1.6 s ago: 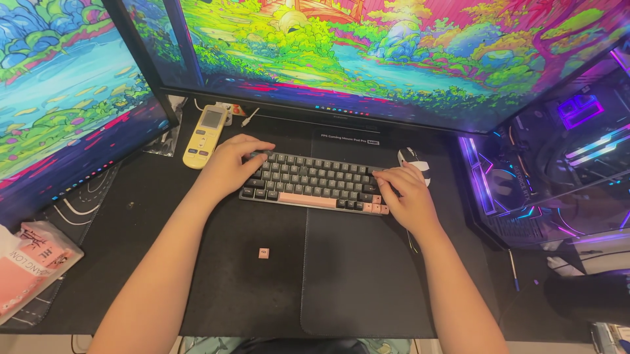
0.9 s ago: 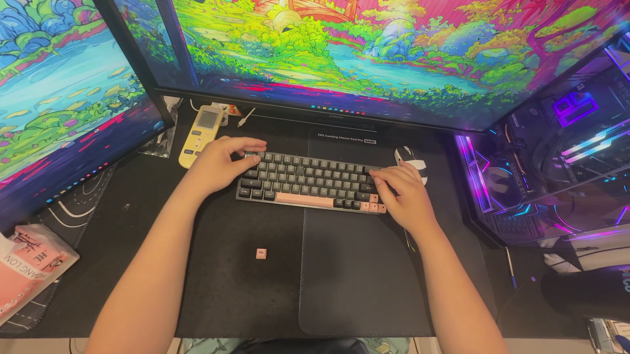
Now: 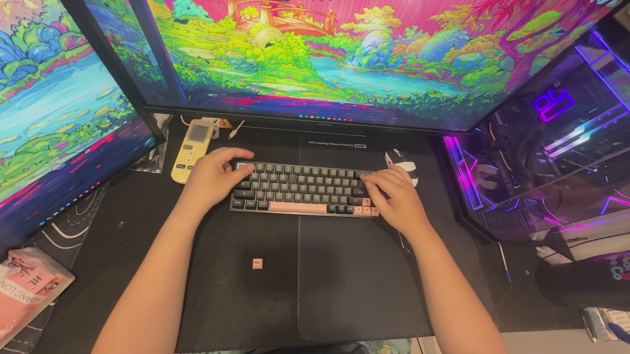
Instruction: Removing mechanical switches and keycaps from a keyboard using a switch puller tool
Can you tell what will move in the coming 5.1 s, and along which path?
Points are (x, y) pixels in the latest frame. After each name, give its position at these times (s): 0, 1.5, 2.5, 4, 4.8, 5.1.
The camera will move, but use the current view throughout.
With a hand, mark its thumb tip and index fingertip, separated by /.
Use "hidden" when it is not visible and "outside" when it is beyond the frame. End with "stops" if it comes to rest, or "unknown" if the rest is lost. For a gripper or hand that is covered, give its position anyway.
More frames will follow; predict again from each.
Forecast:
pink Esc keycap: (258, 264) (239, 168) (236, 168) (245, 164) stops
left hand: (247, 168)/(250, 157) (236, 174)/(238, 167) (242, 168)/(239, 156) (236, 168)/(237, 174) (233, 180)/(241, 182) (235, 174)/(241, 173)
right hand: (367, 184)/(361, 179) (366, 184)/(361, 181) (367, 182)/(365, 167) (383, 174)/(374, 172) (382, 187)/(374, 187) (382, 178)/(377, 175)

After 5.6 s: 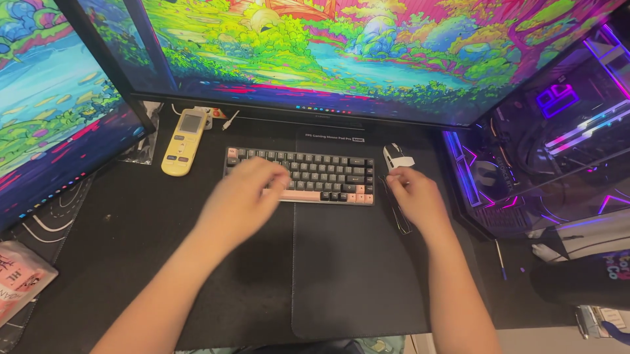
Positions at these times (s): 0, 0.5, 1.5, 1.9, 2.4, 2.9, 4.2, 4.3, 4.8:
keycap and switch puller tool: (396, 205) (402, 197) (387, 184) (387, 182) (387, 180) (382, 187) (385, 187) (386, 188) (400, 176)
pink arrow keycap: (369, 199) (369, 199) (369, 199) (369, 199) (369, 199) (363, 186) (365, 203) (367, 202) (361, 200)
left hand: (282, 183)/(286, 178) (369, 215)/(362, 174) (348, 206)/(343, 152) (349, 202)/(346, 149) (352, 205)/(348, 154) (354, 204)/(359, 180) (370, 211)/(363, 204) (371, 211)/(363, 206) (366, 207)/(364, 197)
right hand: (389, 181)/(389, 176) (393, 196)/(399, 196) (370, 189)/(371, 189) (373, 180)/(374, 186) (373, 178)/(375, 185) (366, 185)/(377, 198) (372, 195)/(373, 206) (371, 197)/(373, 209) (387, 187)/(385, 200)

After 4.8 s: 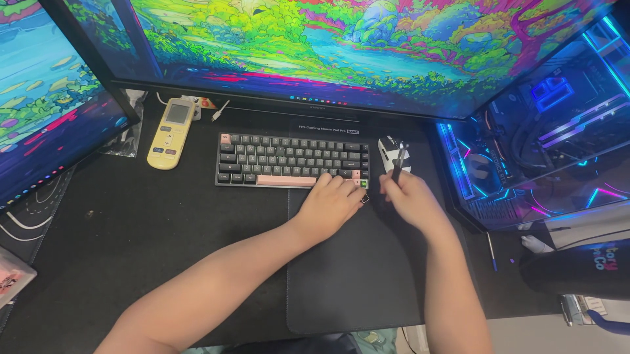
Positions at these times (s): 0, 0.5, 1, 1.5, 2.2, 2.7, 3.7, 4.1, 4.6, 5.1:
keycap and switch puller tool: (397, 170) (375, 196) (375, 180) (382, 177) (382, 172) (381, 182) (379, 184) (378, 190) (374, 170) (255, 150)
pink arrow keycap: (364, 199) (363, 201) (369, 196) (362, 185) (371, 182) stops
left hand: (362, 202)/(360, 191) (362, 202)/(350, 202) (367, 203)/(363, 194) (359, 191)/(361, 173) (361, 211)/(364, 206) (360, 226)/(358, 223) (360, 226)/(358, 223) (327, 197)/(328, 191) (220, 150)/(218, 130) (216, 149)/(224, 139)
right hand: (384, 181)/(381, 195) (369, 210)/(370, 205) (368, 205)/(372, 195) (367, 198)/(365, 182) (372, 192)/(372, 182) (371, 191)/(369, 184) (370, 189)/(368, 185) (371, 195)/(366, 189) (377, 180)/(371, 177) (257, 161)/(258, 168)

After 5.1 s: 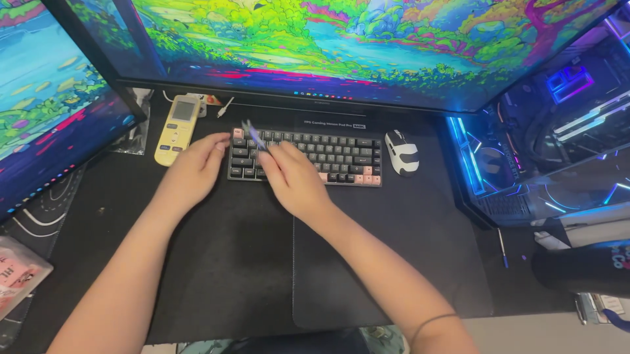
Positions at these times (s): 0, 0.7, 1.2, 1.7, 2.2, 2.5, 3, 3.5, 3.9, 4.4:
keycap and switch puller tool: (260, 145) (249, 156) (225, 165) (241, 155) (322, 150) (298, 164) (263, 156) (252, 157) (271, 155) (314, 171)
black Ctrl keycap: (235, 172) (235, 172) (228, 170) (222, 168) (250, 204) (245, 202) (237, 202) stops
black Win keycap: (248, 173) (248, 173) (248, 173) (248, 173) (248, 173) (248, 173) (248, 173) (250, 173) (252, 172) (279, 185)
left hand: (222, 145)/(230, 134) (219, 187)/(220, 169) (222, 184)/(220, 171) (228, 179)/(230, 164) (247, 214)/(247, 206) (244, 213)/(243, 202) (235, 208)/(225, 195) (237, 180)/(238, 167) (246, 177)/(248, 160) (273, 196)/(277, 182)
right hand: (262, 156)/(263, 163) (236, 155)/(248, 162) (227, 171)/(236, 167) (234, 156)/(244, 159) (308, 151)/(307, 151) (281, 158)/(279, 161) (252, 155)/(256, 163) (243, 155)/(254, 167) (256, 151)/(259, 164) (289, 166)/(279, 174)

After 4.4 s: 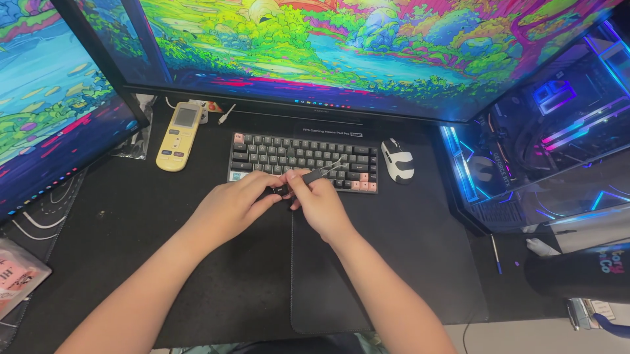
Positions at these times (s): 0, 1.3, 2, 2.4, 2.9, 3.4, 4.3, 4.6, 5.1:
keycap and switch puller tool: (313, 176) (319, 175) (293, 173) (265, 169) (283, 162) (320, 189) (329, 208) (320, 210) (317, 201)
black Win keycap: (280, 190) (276, 210) (284, 211) stops
black Alt keycap: (261, 177) (261, 177) (261, 177) (261, 176) (262, 175) (295, 198) hidden hidden (303, 211)
left hand: (274, 200)/(278, 187) (271, 218)/(273, 209) (262, 212)/(261, 198) (247, 192)/(244, 176) (257, 186)/(257, 173) (288, 210)/(290, 195) (269, 256)/(283, 245) (291, 236)/(290, 237) (275, 198)/(276, 192)
right hand: (289, 172)/(279, 180) (305, 171)/(304, 179) (277, 170)/(277, 176) (253, 172)/(260, 172) (269, 161)/(267, 169) (302, 191)/(297, 191) (322, 225)/(329, 227) (311, 234)/(315, 231) (310, 221)/(307, 210)

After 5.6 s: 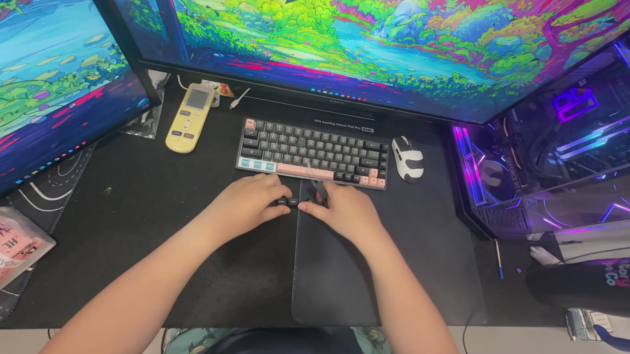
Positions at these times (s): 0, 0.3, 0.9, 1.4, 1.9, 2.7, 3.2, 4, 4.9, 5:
keycap and switch puller tool: (321, 193) (319, 193) (316, 192) (378, 157) (361, 164) (365, 161) (370, 162) (369, 164) (368, 166) (362, 168)
black Alt keycap: (339, 176) (339, 176) (339, 176) (339, 176) (339, 176) (341, 175) (331, 185) (316, 201) hidden hidden
left hand: (285, 212)/(286, 198) (285, 208)/(286, 199) (285, 209)/(286, 199) (296, 211)/(296, 188) (322, 179)/(322, 165) (335, 180)/(337, 173) (336, 182)/(336, 178) (315, 209)/(324, 196) (326, 205)/(327, 189) (328, 195)/(330, 183)
right hand: (304, 207)/(321, 204) (311, 209)/(318, 204) (307, 211)/(309, 197) (368, 154)/(355, 166) (345, 170)/(346, 169) (348, 162)/(343, 180) (351, 162)/(342, 172) (354, 164)/(348, 174) (355, 163)/(357, 170) (346, 171)/(351, 172)

